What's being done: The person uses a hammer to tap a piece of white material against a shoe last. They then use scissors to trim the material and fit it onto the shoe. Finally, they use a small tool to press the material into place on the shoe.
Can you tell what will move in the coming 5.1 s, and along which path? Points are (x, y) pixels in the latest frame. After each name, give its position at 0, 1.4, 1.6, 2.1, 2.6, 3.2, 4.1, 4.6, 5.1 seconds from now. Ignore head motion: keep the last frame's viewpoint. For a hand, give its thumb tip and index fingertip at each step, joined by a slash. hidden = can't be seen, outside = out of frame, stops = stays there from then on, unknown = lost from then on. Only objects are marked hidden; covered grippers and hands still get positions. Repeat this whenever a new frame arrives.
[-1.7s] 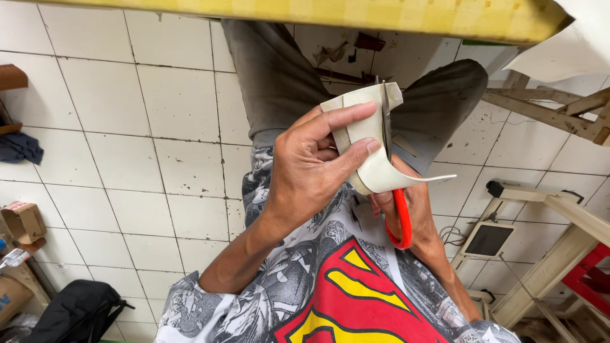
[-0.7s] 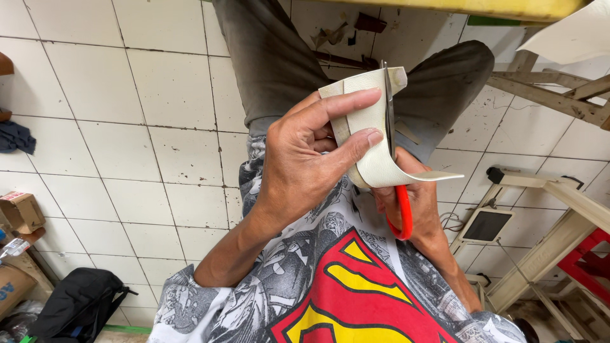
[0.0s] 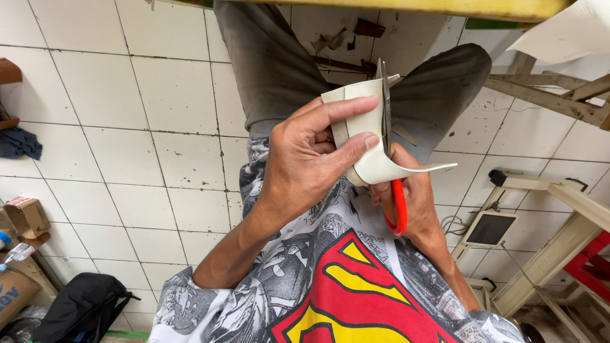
curved white leather strip: (366, 129) (345, 85) (377, 61) (383, 73) (381, 160) (391, 155) (393, 160) (394, 161) (398, 154)
red and green handled scissors: (390, 154) (433, 149) (432, 150) (445, 149) (461, 154) (461, 152) (458, 155) (453, 153) (453, 155)
left hand: (374, 140)/(372, 102) outside outside outside (415, 113)/(453, 83) (414, 121)/(438, 107) (411, 124)/(428, 110) (407, 124)/(423, 109) (399, 121)/(411, 104)
right hand: (373, 172)/(377, 177) (408, 167)/(404, 152) (408, 167)/(403, 153) (410, 162)/(410, 152) (402, 180)/(408, 160) (392, 161)/(424, 152) (397, 168)/(411, 163) (392, 174)/(412, 162) (393, 184)/(412, 164)

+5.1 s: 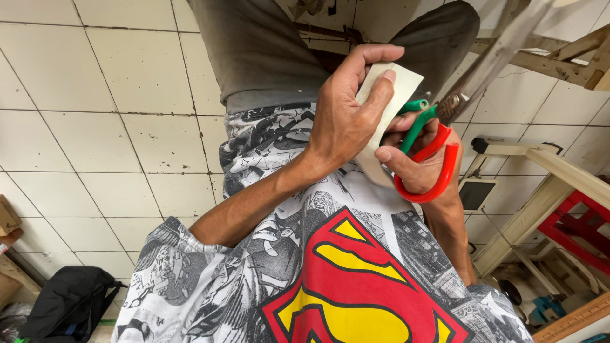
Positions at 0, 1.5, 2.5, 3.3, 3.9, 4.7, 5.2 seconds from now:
curved white leather strip: (386, 116) (365, 69) outside (297, 27) outside outside outside
red and green handled scissors: (444, 114) (580, 47) outside hidden hidden hidden hidden
left hand: (387, 77)/(399, 58) (328, 92)/(324, 6) outside (255, 16)/outside outside outside outside
right hand: (380, 151)/(400, 129) (451, 90)/(493, 67) outside unknown

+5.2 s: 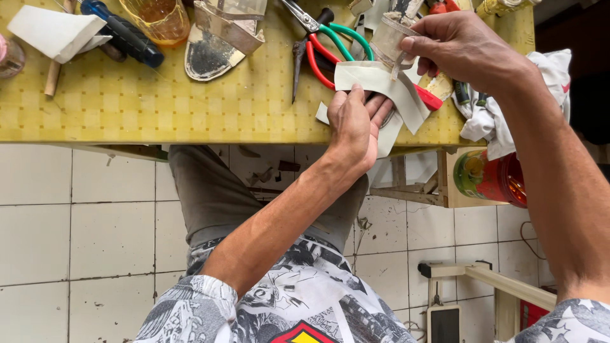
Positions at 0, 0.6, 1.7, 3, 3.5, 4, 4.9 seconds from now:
left hand: (355, 85)/(362, 75) (350, 92)/(360, 86) (364, 88)/(373, 79) (380, 82)/(382, 78) (383, 70)/(387, 69) (392, 85)/(388, 85) (385, 88)/(385, 85)
right hand: (402, 41)/(404, 59) (405, 47)/(406, 62) (403, 48)/(405, 64) (402, 74)/(401, 61) (404, 73)/(406, 64) (407, 68)/(405, 55) (399, 80)/(406, 60)

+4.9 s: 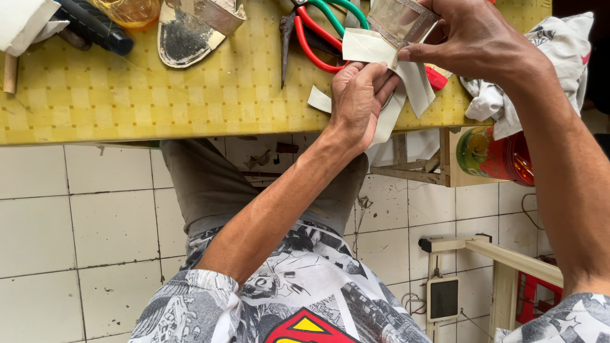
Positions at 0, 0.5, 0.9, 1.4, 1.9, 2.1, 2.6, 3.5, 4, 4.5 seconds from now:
curved white leather strip: (391, 57) (387, 58) (389, 60) (392, 61) (395, 65) (395, 67) (397, 68) (399, 68) (396, 64) (389, 63)
left hand: (384, 67)/(384, 63) (394, 66)/(384, 56) (392, 64)/(387, 57) (391, 64)/(389, 52) stops
right hand: (400, 57)/(408, 34) (399, 58)/(412, 39) (401, 60)/(411, 40) (406, 46)/(405, 43) (446, 21)/outside (462, 48)/(468, 37) (471, 66)/(462, 58) (424, 80)/(436, 65) (429, 71)/(441, 55) (426, 72)/(438, 57)

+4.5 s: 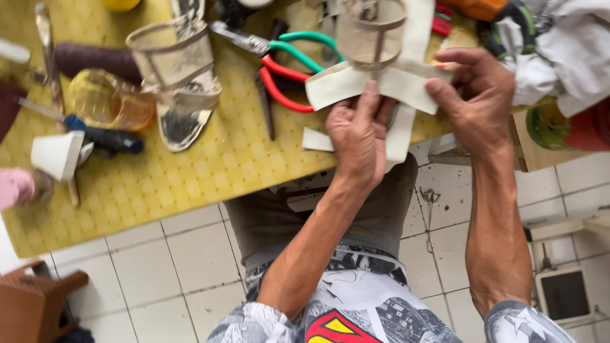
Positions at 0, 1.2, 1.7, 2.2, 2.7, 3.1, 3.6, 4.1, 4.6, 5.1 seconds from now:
curved white leather strip: (379, 82) (212, 141) (214, 141) (236, 146) (257, 157) (263, 172) (246, 178) (273, 193) (282, 184) (295, 192)
worn peeling shoe strap: hidden hidden outside (297, 93) (301, 147) (305, 147) (299, 156) (306, 195) (300, 194) (300, 184)
left hand: (373, 86)/(373, 71) (210, 146)/(220, 152) (211, 148)/(219, 154) (227, 155)/(236, 141) (256, 171)/(251, 148) (259, 172)/(254, 155) (253, 175)/(247, 166) (290, 205)/(282, 180) (283, 189)/(284, 167) (282, 190)/(294, 173)
right hand: (429, 77)/(441, 56) outside outside (353, 73)/(336, 59) (343, 153)/(348, 148) (350, 155)/(356, 149) (368, 153)/(354, 154) (309, 205)/(305, 186) (306, 203)/(296, 183) (303, 181)/(312, 169)

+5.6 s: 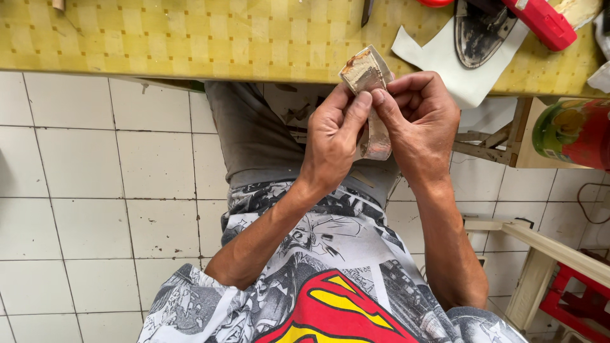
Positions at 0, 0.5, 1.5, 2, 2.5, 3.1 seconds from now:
curved white leather strip: (374, 95) (372, 78) (367, 81) (367, 84) (352, 77) (353, 77)
worn peeling shoe strap: (371, 95) (355, 83) (346, 79) (347, 80) (334, 80) (336, 81)
left hand: (365, 95)/(379, 80) (339, 78)/(348, 59) (318, 66)/(327, 48) (317, 66)/(322, 49) (300, 74)/(304, 54) (309, 68)/(322, 43)
right hand: (378, 91)/(393, 85) (369, 134)/(392, 110) (369, 130)/(377, 123) (358, 119)/(362, 122) (346, 125)/(360, 129) (347, 134)/(347, 123)

